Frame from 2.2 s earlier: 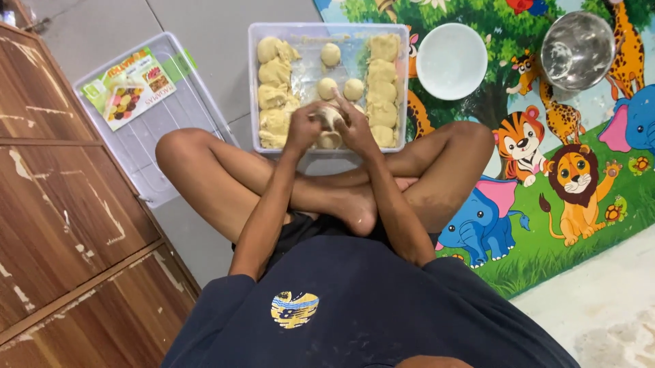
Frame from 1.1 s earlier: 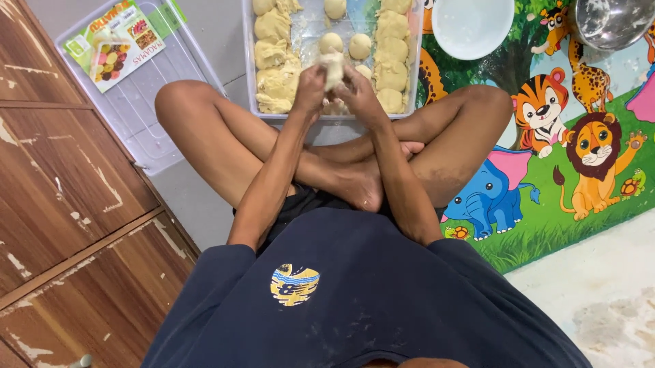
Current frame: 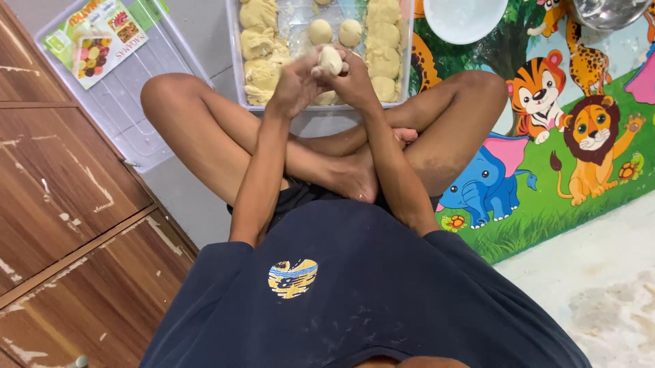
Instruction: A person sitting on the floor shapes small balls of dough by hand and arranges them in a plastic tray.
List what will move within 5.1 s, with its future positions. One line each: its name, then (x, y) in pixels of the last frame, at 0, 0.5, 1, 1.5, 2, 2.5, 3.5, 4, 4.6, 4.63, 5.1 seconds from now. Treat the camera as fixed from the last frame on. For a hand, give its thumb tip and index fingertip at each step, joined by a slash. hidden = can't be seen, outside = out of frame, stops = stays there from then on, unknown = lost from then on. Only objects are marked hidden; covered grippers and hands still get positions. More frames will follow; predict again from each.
pale piece of dough: (331, 61) (318, 66) (331, 47) (333, 54) (333, 65) (348, 56) (377, 67) (361, 67) (316, 63) (313, 65) (324, 80)
left hand: (318, 56)/(342, 52) (311, 63)/(321, 57) (298, 42)/(338, 41) (330, 62)/(340, 63) (328, 65)/(339, 68) (349, 73)/(355, 61) (320, 70)/(326, 33) (361, 73)/(350, 31) (318, 49)/(313, 42) (307, 50)/(300, 38) (314, 45)/(318, 80)
right hand: (316, 76)/(320, 56) (308, 94)/(310, 51) (324, 78)/(339, 47) (334, 55)/(333, 46) (329, 81)/(344, 25) (344, 58)/(348, 23) (406, 46)/(381, 61) (389, 34)/(365, 55) (396, 58)/(340, 49) (395, 56)/(346, 47) (377, 50)/(363, 47)

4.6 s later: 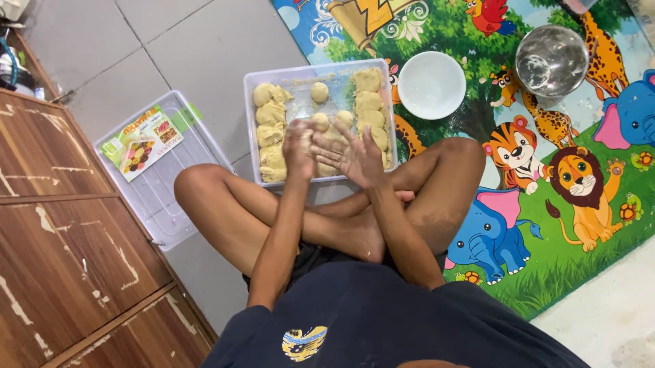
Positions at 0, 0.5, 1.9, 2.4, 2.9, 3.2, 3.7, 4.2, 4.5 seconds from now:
pale piece of dough: (309, 141) (318, 151) (353, 177) (343, 156) (364, 187) (340, 162) (314, 165) (316, 156) (334, 150)
left hand: (303, 131)/(297, 123) (307, 126)/(313, 152) (323, 152)/(334, 148) (320, 158)/(343, 148) (338, 193)/(326, 145) (307, 152)/(326, 129) (292, 151)/(294, 123) (282, 152)/(292, 122) (345, 184)/(327, 161)
right hand: (373, 126)/(333, 124) (357, 124)/(346, 122) (331, 153)/(346, 111) (323, 175)/(335, 135) (384, 144)/(362, 117) (360, 143)/(349, 121) (343, 150)/(328, 130) (336, 159)/(327, 140) (355, 138)/(344, 113)

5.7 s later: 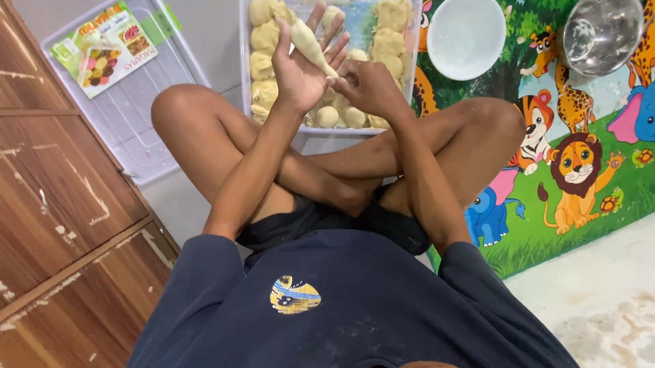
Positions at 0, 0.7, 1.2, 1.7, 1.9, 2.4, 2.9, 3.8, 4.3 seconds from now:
pale piece of dough: (308, 44) (331, 62) (337, 54) (340, 71) (341, 71) (338, 80) (329, 74) stops
left hand: (283, 24)/(322, 6) (326, 41)/(340, 38) (329, 48)/(355, 38) (348, 77)/(367, 78) (342, 67)/(357, 74) (313, 37)/(359, 70) (335, 82)/(341, 82) (323, 48)/(354, 64) (345, 72)/(351, 77)
right hand: (334, 82)/(346, 84) (349, 88)/(342, 57) (341, 69)/(351, 59) (341, 82)/(335, 54) (336, 83)/(333, 67) (337, 84)/(331, 63) (353, 82)/(343, 37) (326, 77)/(358, 18) (331, 76)/(327, 67)

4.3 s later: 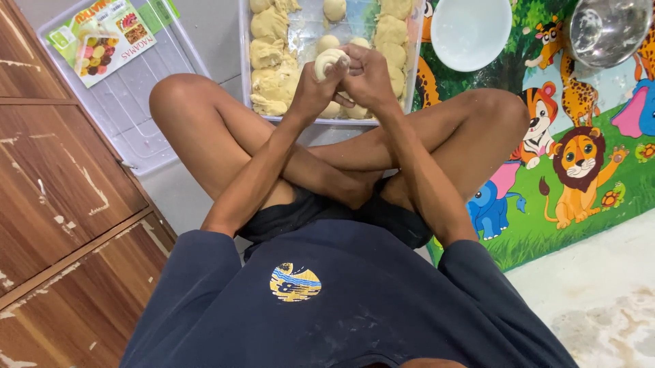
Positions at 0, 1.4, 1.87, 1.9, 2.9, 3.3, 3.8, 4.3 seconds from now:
pale piece of dough: (330, 64) (327, 49) (348, 56) (348, 57) (337, 58) (344, 62) (347, 64) (337, 44)
left hand: (347, 65)/(353, 71) (306, 31)/(340, 29) (320, 42)/(351, 42) (329, 49)/(353, 43) (300, 26)/(354, 44) (347, 70)/(359, 50) (343, 53)/(360, 44) (313, 30)/(342, 23)
right hand: (332, 69)/(329, 60) (321, 83)/(342, 16) (333, 55)/(344, 41) (334, 55)/(344, 42) (342, 74)/(334, 33) (336, 68)/(332, 59) (341, 63)/(336, 50) (348, 75)/(345, 36)

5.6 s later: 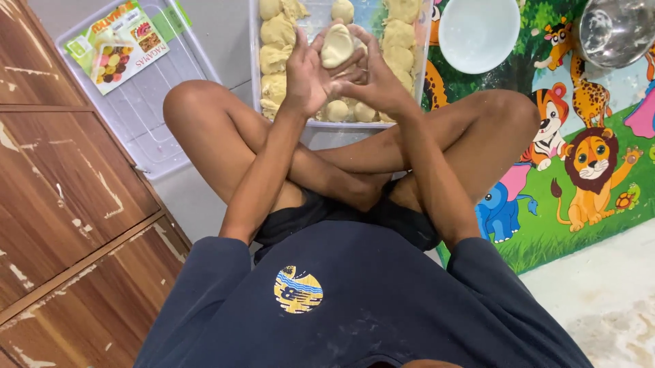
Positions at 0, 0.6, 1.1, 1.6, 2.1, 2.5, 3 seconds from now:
pale piece of dough: (337, 47) (352, 55) (355, 48) (392, 49) (351, 38) (380, 72) (382, 83)
left hand: (298, 31)/(340, 22) (352, 65)/(355, 27) (333, 42)/(340, 21) (342, 56)/(339, 40) (349, 53)/(345, 31) (373, 82)/(380, 59) (368, 88)/(361, 39)
right hand: (341, 93)/(350, 28) (350, 50)/(357, 44) (349, 61)/(355, 35) (406, 30)/(385, 27) (367, 46)/(360, 44) (415, 26)/(390, 12) (375, 54)/(394, 21)

